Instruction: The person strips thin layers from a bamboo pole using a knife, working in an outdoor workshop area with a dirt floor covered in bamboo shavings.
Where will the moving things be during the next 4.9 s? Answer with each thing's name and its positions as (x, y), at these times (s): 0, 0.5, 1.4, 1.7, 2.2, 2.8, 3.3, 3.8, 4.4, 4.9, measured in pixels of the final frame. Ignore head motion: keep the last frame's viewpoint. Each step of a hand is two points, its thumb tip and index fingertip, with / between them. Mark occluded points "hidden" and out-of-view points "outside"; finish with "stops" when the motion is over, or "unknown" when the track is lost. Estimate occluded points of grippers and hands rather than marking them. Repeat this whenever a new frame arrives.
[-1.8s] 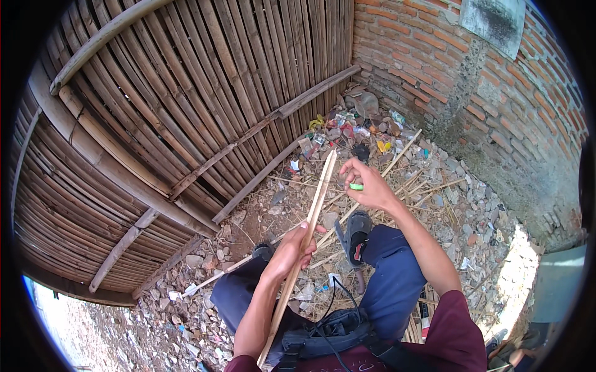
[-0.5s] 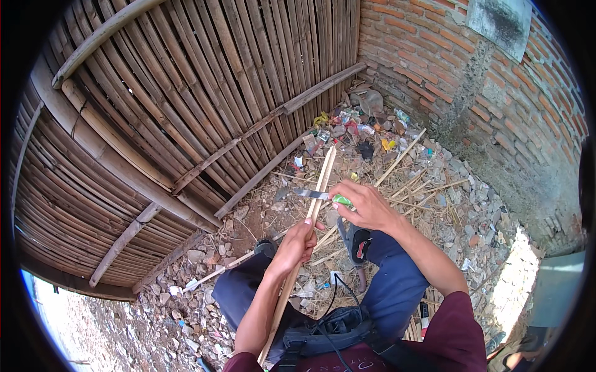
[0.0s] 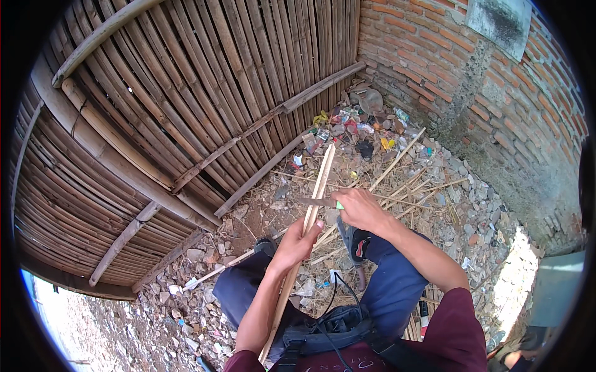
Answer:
small knife with green handle: (334, 204) (332, 201) (320, 185) (322, 184) (353, 145) (351, 162) (334, 185) (331, 192) (326, 193) (367, 157)
left hand: (322, 223)/(319, 231) (316, 215)/(317, 230) (305, 215)/(305, 230) (306, 216)/(304, 229) (316, 222)/(312, 237) (309, 215)/(308, 236) (306, 210)/(308, 235) (320, 218)/(308, 242) (311, 226)/(310, 233) (327, 232)/(322, 247)
right hand: (346, 206)/(338, 200) (341, 204)/(337, 200) (330, 189)/(320, 183) (328, 186)/(325, 184) (352, 156)/(353, 156) (348, 166)/(345, 168) (340, 188)/(330, 186) (340, 196)/(327, 191) (334, 195)/(327, 193) (364, 161)/(363, 163)

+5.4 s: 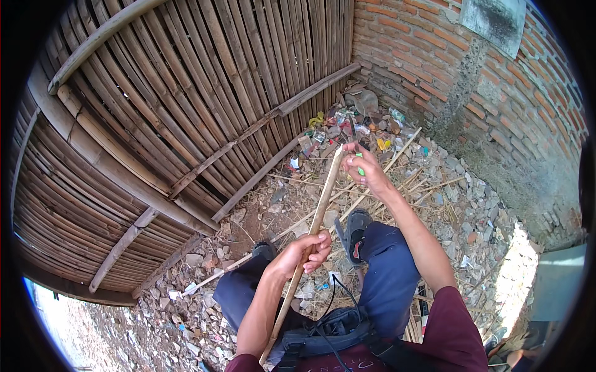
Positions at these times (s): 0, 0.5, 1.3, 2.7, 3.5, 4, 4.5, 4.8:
long pale split bamboo strip: (309, 245) (309, 244) (308, 251) (298, 259) (302, 264) stops
small knife with green handle: (359, 160) (359, 160) (355, 168) (370, 163) (351, 177) (368, 162) (349, 181) (343, 183)
left hand: (325, 233)/(320, 248) (321, 228)/(325, 247) (318, 226)/(328, 231) (307, 232)/(314, 243) (327, 242)/(322, 250) (318, 242)/(316, 259) (318, 237)/(324, 254) (317, 238)/(317, 256)
right hand: (351, 160)/(343, 151) (350, 163)/(343, 156) (359, 173)/(347, 165) (368, 167)/(362, 161) (357, 177)/(347, 171) (362, 165)/(363, 171) (343, 188)/(347, 188) (343, 187)/(345, 189)

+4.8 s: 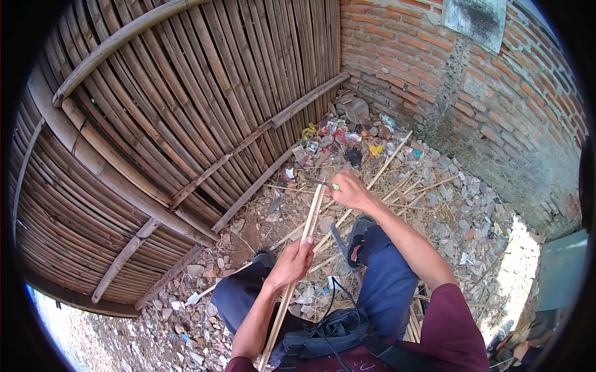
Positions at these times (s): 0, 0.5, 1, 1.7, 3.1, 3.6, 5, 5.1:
long pale split bamboo strip: (296, 266) (288, 267) (285, 266) (290, 265) (299, 264) (277, 268) (320, 142) (337, 149)
small knife with green handle: (332, 186) (318, 185) (341, 169) (339, 170) (338, 160) (355, 150) (359, 157) (360, 155)
left hand: (309, 239)/(310, 256) (303, 240)/(302, 259) (294, 236)/(295, 255) (298, 233)/(301, 253) (334, 308)/(335, 292) (280, 276)/(265, 258) (307, 205)/(312, 212) (316, 211)/(321, 219)
right hand: (331, 190)/(333, 193) (324, 190)/(326, 191) (331, 179)/(322, 179) (318, 185)/(316, 181) (314, 174)/(314, 178) (327, 159)/(324, 165) (344, 156)/(332, 152) (342, 155)/(331, 151)

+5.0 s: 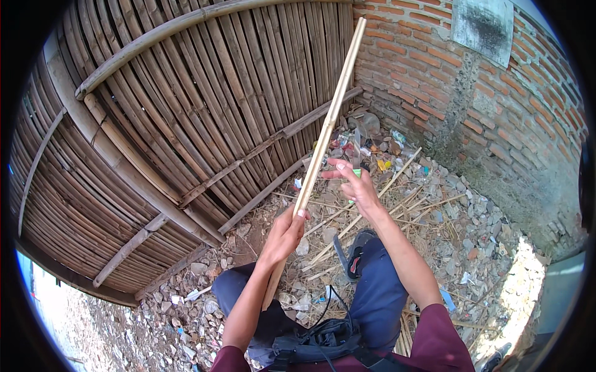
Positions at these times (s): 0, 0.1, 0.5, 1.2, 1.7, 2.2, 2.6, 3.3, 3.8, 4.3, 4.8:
long pale split bamboo strip: (319, 153) (335, 161) (345, 161) (338, 148) (333, 125) (317, 125) (315, 113) (307, 114) (299, 118) (309, 112) (315, 111)
small knife with green handle: (357, 169) (357, 168) (364, 161) (365, 156) (325, 188) (308, 200) (304, 202) stops
left hand: (303, 211)/(309, 218) (312, 218)/(316, 225) (305, 235)/(299, 224) (302, 234)/(293, 232) (315, 216)/(309, 219) (301, 212)/(300, 217) (293, 210)/(296, 215) (285, 208)/(293, 220) (288, 211)/(290, 218) stops
right hand: (341, 167)/(332, 164) (339, 167)/(331, 163) (342, 162)/(339, 158) (353, 158)/(345, 152) (327, 191)/(323, 188) (313, 201)/(311, 197) (304, 204)/(308, 198) (298, 210)/(295, 192) (304, 204)/(297, 197) (300, 204)/(300, 197) (300, 204)/(302, 197)

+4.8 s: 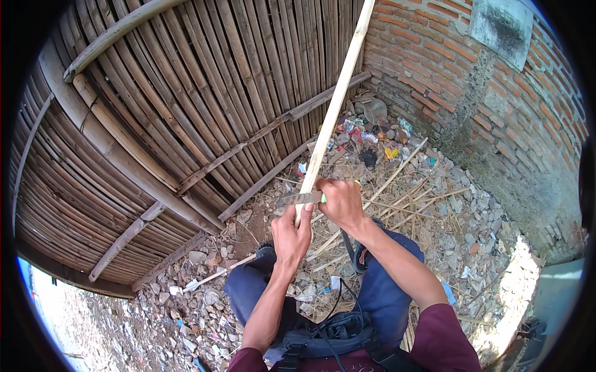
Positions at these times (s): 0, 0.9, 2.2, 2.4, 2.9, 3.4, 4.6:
long pale split bamboo strip: (340, 94) (367, 101) (350, 93) (348, 92) (346, 87) (379, 110) (402, 121)
small knife with green handle: (320, 197) (367, 150) (332, 191) (333, 189) (334, 179) (381, 139) (405, 154)
left hand: (306, 204)/(303, 214) (321, 215)/(311, 228) (316, 209)/(310, 217) (316, 208)/(309, 217) (314, 204)/(308, 213) (323, 226)/(314, 232) (321, 232)/(314, 238)
right hand: (318, 195)/(320, 188) (366, 151)/(362, 146) (335, 192)/(331, 183) (334, 187)/(332, 177) (333, 176)/(334, 171) (383, 141)/(379, 138) (380, 152)/(382, 148)

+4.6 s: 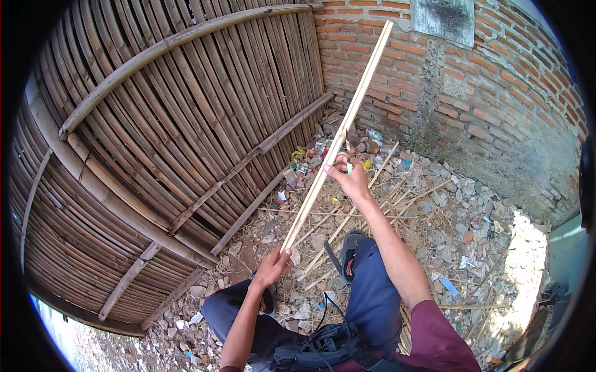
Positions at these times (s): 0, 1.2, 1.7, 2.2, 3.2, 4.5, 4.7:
long pale split bamboo strip: (342, 135) (285, 117) (286, 119) (265, 168) (273, 169) (285, 172) (287, 174)
small knife with green handle: (349, 164) (307, 190) (335, 168) (320, 183) (292, 203) (308, 182) (307, 182)
left hand: (288, 249)/(285, 255) (278, 217)/(280, 221) (280, 218)/(283, 224) (270, 212)/(279, 224) (277, 216)/(278, 219) (285, 220)/(284, 226) (287, 221)/(286, 227)
right hand: (324, 167)/(327, 164) (285, 197)/(286, 197) (312, 167)/(312, 168) (313, 185)/(305, 182) (290, 199)/(288, 194) (304, 189)/(304, 191) (306, 182)/(306, 183)

